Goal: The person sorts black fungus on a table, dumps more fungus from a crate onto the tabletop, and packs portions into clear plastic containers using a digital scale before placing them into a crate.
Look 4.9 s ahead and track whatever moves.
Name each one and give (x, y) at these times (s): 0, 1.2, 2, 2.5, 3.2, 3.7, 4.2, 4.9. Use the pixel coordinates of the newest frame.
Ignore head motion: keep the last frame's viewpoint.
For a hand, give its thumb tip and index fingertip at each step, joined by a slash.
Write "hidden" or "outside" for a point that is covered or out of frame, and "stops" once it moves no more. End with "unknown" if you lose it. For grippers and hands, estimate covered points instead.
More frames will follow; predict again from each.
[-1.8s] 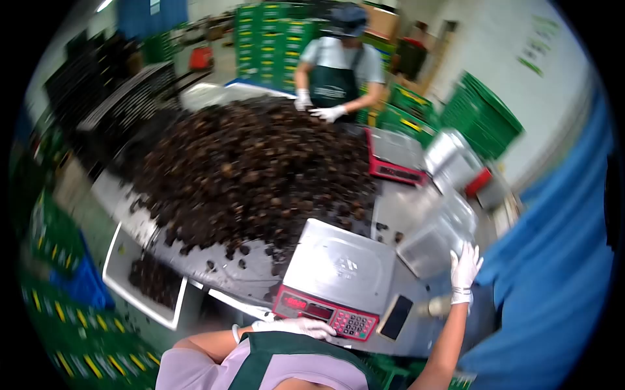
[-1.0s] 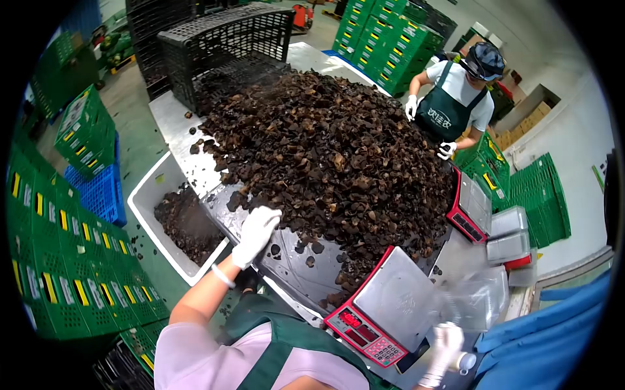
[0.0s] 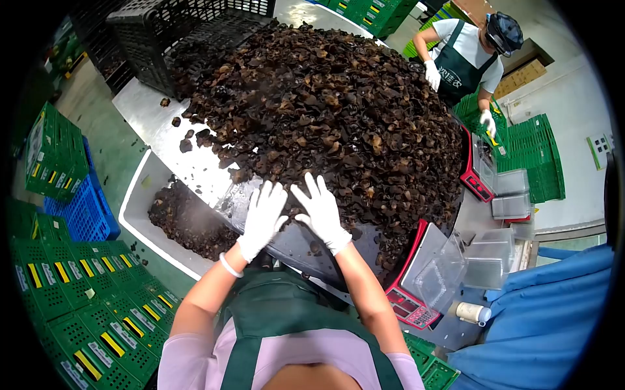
left hand: (284, 218)/(284, 194) (287, 236)/(291, 220) (303, 243)/(311, 230) (254, 215)/(259, 211) (264, 203)/(263, 194) (303, 216)/(307, 217) (236, 220)/(233, 208) (291, 249)/(290, 241)
right hand: (298, 216)/(295, 185) (341, 270)/(345, 259) (346, 248)/(347, 240) (322, 234)/(328, 231) (272, 287)/(265, 265) (360, 267)/(355, 262) (359, 268)/(360, 263) (351, 258)/(357, 256)

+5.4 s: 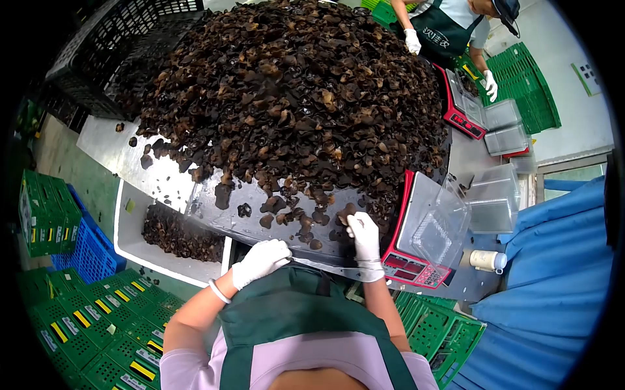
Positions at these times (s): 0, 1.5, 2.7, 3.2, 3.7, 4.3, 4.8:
handful of black fungus: (305, 222) (288, 221) (450, 233) (424, 238) (434, 237) stops
left hand: (289, 262)/(287, 259) (289, 235)/(286, 205) (448, 238)/(456, 222) (331, 206)/(330, 197) (272, 160)/(261, 127) (302, 185)/(314, 169) (280, 236)/(281, 221)
right hand: (346, 219)/(345, 220) (291, 234)/(291, 207) (468, 232)/(465, 221) (441, 227)/(438, 223) (362, 131)/(384, 100) (347, 191)/(343, 175) (341, 237)/(350, 215)

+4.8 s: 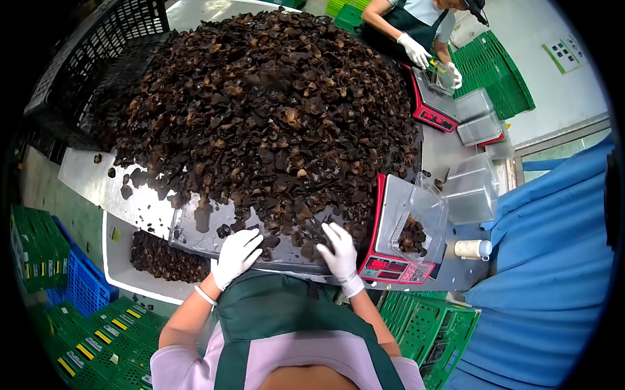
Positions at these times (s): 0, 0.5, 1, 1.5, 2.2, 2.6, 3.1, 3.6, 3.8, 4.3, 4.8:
large handful of black fungus: hidden hidden (297, 247) (297, 247) (323, 232) (362, 232) (446, 237) (442, 231) (446, 236) (431, 244) (431, 244)
small handful of black fungus: hidden hidden hidden hidden (271, 231) (314, 226) (420, 224) (411, 234) stops
left hand: (260, 252)/(260, 238) (241, 257)/(234, 238) (270, 259)/(267, 228) (281, 262)/(285, 229) (265, 219)/(278, 218) (312, 211)/(332, 210) (427, 224)/(429, 217) (411, 223)/(413, 217) (403, 230)/(406, 224) (398, 252)/(403, 240) (400, 246)/(407, 230)
right hand: (320, 247)/(326, 225) (301, 265)/(300, 245) (301, 254)/(299, 233) (289, 269)/(301, 225) (331, 220)/(318, 212) (380, 221)/(367, 211) (459, 232)/(453, 222) (457, 228)/(446, 215) (459, 230)/(448, 217) (458, 234)/(452, 220) (443, 247)/(451, 230)

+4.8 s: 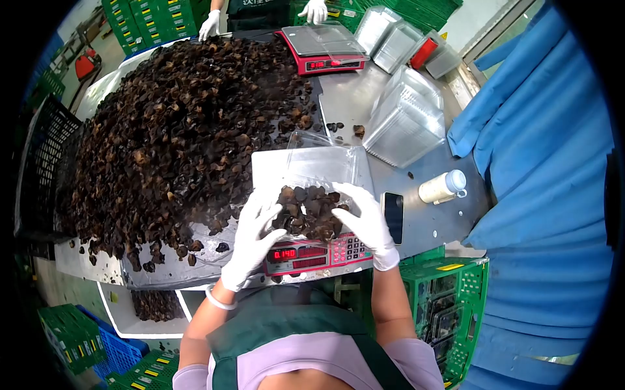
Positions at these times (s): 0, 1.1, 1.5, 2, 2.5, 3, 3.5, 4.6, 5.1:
left hand: (278, 231)/(276, 208) (155, 281)/(152, 274) (119, 290)/(115, 284) (149, 272)/(145, 266) (197, 255)/(193, 248) (212, 242)/(206, 228) (278, 228)/(275, 209) (187, 204)/(177, 194) (180, 193)/(184, 195)
right hand: (338, 211)/(340, 185) (285, 219)/(282, 215) (194, 260)/(195, 245) (210, 237)/(204, 225) (209, 246)/(207, 241) (319, 234)/(320, 212) (384, 252)/(390, 241) (360, 242)/(364, 229) (351, 245)/(356, 231)

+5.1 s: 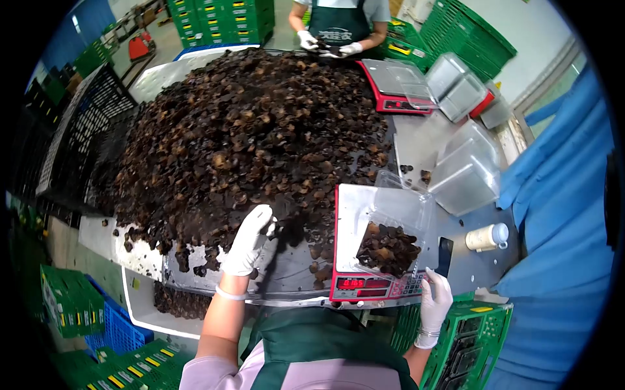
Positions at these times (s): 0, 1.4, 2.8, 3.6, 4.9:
clear plastic clamshell container: (394, 231) (389, 251) hidden hidden hidden
clear plastic clamshell container: hidden hidden (482, 164) (406, 232) (386, 233)
left hand: (268, 210)/(272, 213) (354, 256)/(355, 253) (346, 299)/(347, 288) (244, 299)/(244, 293) (245, 272)/(246, 263)
right hand: (423, 282)/(429, 271) (405, 281)/(409, 275) (480, 187)/(485, 179) (412, 266)/(419, 264) (267, 270)/(259, 255)

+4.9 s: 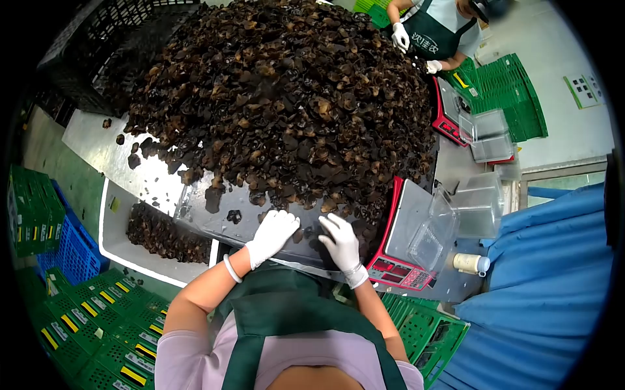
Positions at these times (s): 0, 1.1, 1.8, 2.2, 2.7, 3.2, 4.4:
left hand: (292, 231)/(296, 222) (288, 223)/(293, 210) (283, 249)/(286, 230) (280, 256)/(283, 224) (281, 258)/(282, 224) (310, 249)/(320, 224) (253, 246)/(246, 223)
right hand: (323, 236)/(322, 219) (303, 247)/(297, 230) (346, 233)/(349, 216) (321, 255)/(332, 230) (332, 215)/(335, 205) (318, 239)/(323, 229) (300, 262)/(330, 228)

